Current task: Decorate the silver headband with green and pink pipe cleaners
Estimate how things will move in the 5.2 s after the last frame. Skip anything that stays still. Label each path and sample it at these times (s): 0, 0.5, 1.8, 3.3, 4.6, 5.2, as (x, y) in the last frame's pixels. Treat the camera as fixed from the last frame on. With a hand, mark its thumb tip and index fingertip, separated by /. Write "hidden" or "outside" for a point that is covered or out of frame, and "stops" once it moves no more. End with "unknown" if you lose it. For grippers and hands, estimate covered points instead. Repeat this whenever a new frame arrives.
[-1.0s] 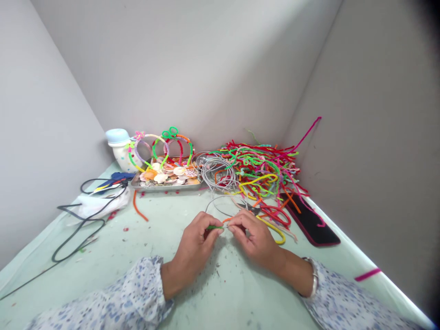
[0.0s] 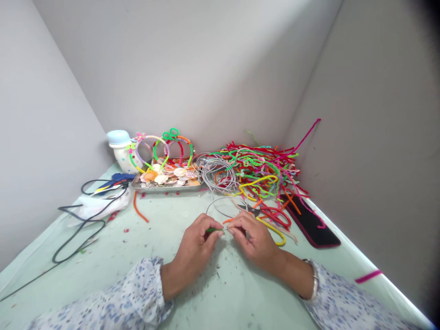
left hand: (220, 230)/(223, 232) (220, 231)/(224, 234) (220, 226)/(222, 234) (216, 235)/(221, 237) stops

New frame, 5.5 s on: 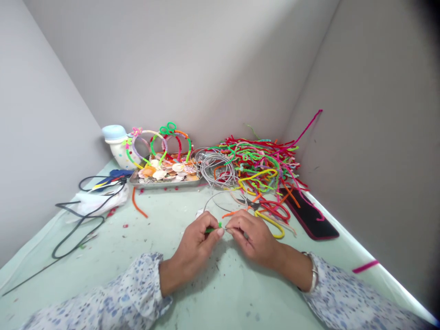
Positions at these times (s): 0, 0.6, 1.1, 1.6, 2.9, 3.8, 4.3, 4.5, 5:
left hand: (221, 228)/(218, 235) (219, 223)/(217, 233) (219, 224)/(215, 235) (217, 222)/(218, 219) (220, 224)/(224, 223) (220, 226)/(222, 229) (218, 222)/(222, 226) (219, 223)/(222, 230) (219, 223)/(221, 231)
right hand: (232, 229)/(228, 233) (232, 226)/(228, 230) (231, 232)/(227, 234) (233, 221)/(231, 224) (234, 225)/(231, 228) stops

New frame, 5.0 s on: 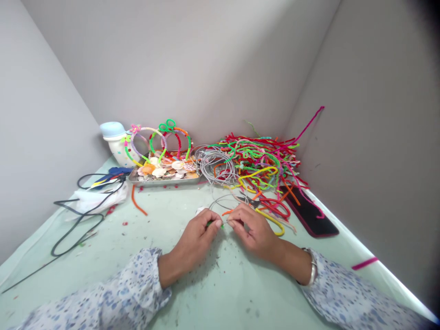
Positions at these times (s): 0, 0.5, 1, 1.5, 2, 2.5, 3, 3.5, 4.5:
green pipe cleaner: (212, 223) (222, 227) (216, 224) (216, 223) (215, 225) (215, 224) (209, 227) (217, 219) (217, 221)
left hand: (219, 220)/(221, 229) (221, 220)/(219, 233) (218, 228)/(220, 230) (221, 226)/(220, 228) (221, 226)/(219, 231) (223, 225)/(220, 229) (221, 226)/(219, 233) (220, 224)/(222, 218) (220, 223)/(225, 219)

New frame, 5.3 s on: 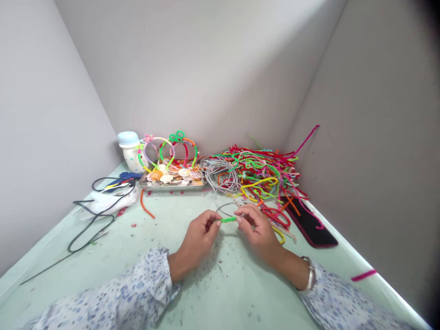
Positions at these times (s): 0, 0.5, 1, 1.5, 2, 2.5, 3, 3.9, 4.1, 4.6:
thin silver headband: (229, 204) (229, 204) (228, 199) (227, 195) (223, 190) (217, 191) (219, 191) (221, 193) (222, 194) (217, 190)
green pipe cleaner: (228, 220) (226, 220) (228, 221) (228, 220) (215, 209) (215, 206) (218, 207) (224, 207) (226, 209) (224, 205)
left hand: (221, 222)/(223, 223) (219, 221)/(221, 223) (220, 223)/(224, 224) (220, 223)/(226, 224) (214, 193)/(217, 204) (210, 193)/(214, 200) (214, 196)/(219, 202) (224, 205)/(223, 215) (227, 206)/(225, 219) (224, 204)/(222, 215)
right hand: (239, 218)/(235, 215) (236, 221)/(232, 219) (238, 221)/(233, 223) (236, 223)/(232, 218) (228, 208)/(225, 211) (231, 209)/(230, 207) (225, 203)/(223, 207) (227, 199)/(226, 211) (229, 200)/(228, 213) (227, 200)/(224, 205)

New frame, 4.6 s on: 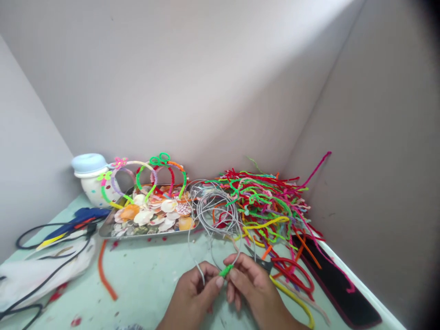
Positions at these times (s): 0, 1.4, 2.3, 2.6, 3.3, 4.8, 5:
green pipe cleaner: (225, 271) (227, 276) (228, 281) (230, 274) (223, 273) (222, 282) (221, 282)
left hand: (226, 276)/(222, 287) (230, 289)/(224, 282) (207, 258)/(210, 264) (209, 261)/(209, 268) (209, 261)/(206, 264) (212, 262)/(210, 269) (211, 262)/(210, 268)
right hand: (231, 266)/(224, 266) (236, 257)/(231, 268) (235, 255)/(229, 267) (242, 250)/(232, 262) (244, 250)/(241, 258) (317, 111)/(309, 111) (319, 104)/(310, 104)

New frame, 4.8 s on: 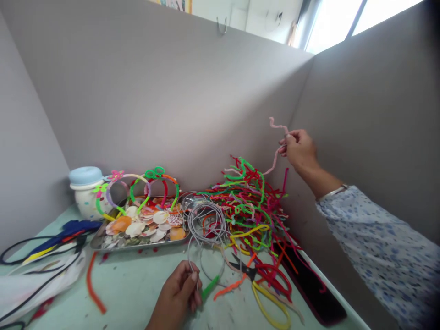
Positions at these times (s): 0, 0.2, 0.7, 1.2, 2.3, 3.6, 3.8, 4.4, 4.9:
light pink pipe cleaner: (283, 139) (285, 137) (286, 121) (256, 217) (238, 308) outside outside (231, 327) (236, 319)
left hand: (201, 269)/(199, 277) (200, 269)/(199, 276) (201, 269)/(200, 274) (198, 266)/(196, 259) (191, 261)/(195, 265) (202, 271)/(205, 272) (204, 274)/(204, 275) (198, 270)/(197, 281) (198, 271)/(196, 290)
right hand: (286, 137)/(281, 137) (286, 133)/(281, 132) (290, 123)/(288, 114) (257, 211)/(255, 208) (215, 273)/(215, 282) (205, 303)/(213, 318) (204, 307)/(213, 321) (209, 299)/(221, 316) (218, 297)/(225, 312)

